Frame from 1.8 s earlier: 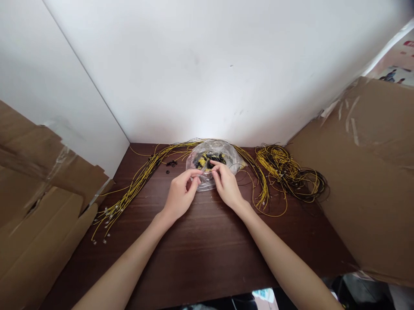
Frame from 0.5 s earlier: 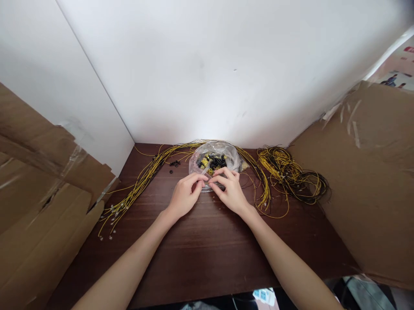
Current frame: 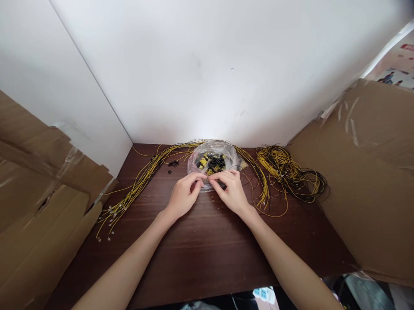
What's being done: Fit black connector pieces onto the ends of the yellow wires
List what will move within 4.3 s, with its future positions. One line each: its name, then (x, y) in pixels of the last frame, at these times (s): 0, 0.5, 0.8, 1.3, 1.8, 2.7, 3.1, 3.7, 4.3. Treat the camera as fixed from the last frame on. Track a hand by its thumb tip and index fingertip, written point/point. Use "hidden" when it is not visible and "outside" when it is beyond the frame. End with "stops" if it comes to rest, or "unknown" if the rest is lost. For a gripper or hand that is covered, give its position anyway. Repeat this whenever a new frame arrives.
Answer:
right hand: (212, 181)/(209, 183) (221, 173)/(218, 175) (220, 175)/(218, 177) (218, 177)/(216, 181) stops

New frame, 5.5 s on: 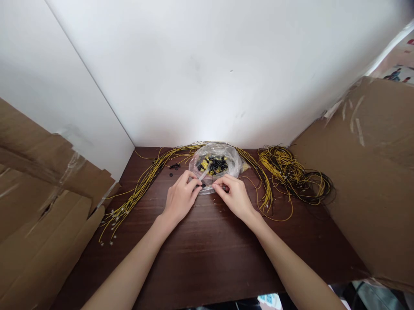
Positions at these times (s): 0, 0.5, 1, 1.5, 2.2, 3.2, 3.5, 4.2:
left hand: (200, 186)/(201, 186) (201, 188)/(203, 183) (200, 187)/(202, 186) (203, 187)/(206, 184) (207, 188)/(210, 185) (210, 192)/(212, 185) (208, 189)/(212, 185) (207, 189)/(210, 185)

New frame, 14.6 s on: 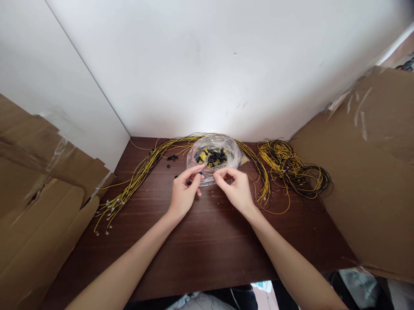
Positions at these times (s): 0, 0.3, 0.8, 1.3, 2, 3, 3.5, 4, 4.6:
left hand: (203, 176)/(205, 167) (206, 177)/(208, 174) (206, 178)/(208, 174) (206, 179)/(208, 176) (203, 178)/(205, 179) (206, 180)/(208, 180) (204, 178)/(206, 181) (208, 179)/(208, 180) (205, 183)/(208, 184)
right hand: (216, 175)/(214, 178) (212, 175)/(212, 177) (213, 175)/(211, 176) (211, 177)/(210, 177) (212, 181)/(203, 176) (211, 179)/(210, 182) stops

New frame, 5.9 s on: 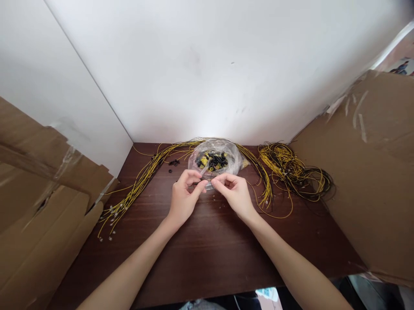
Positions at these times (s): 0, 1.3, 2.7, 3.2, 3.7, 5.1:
small black connector piece: (203, 179) (209, 181) (208, 182) (208, 182) (209, 184) (211, 185)
left hand: (207, 182)/(203, 180) (208, 185)/(209, 182) (206, 185)/(210, 183) (207, 186)/(211, 183) stops

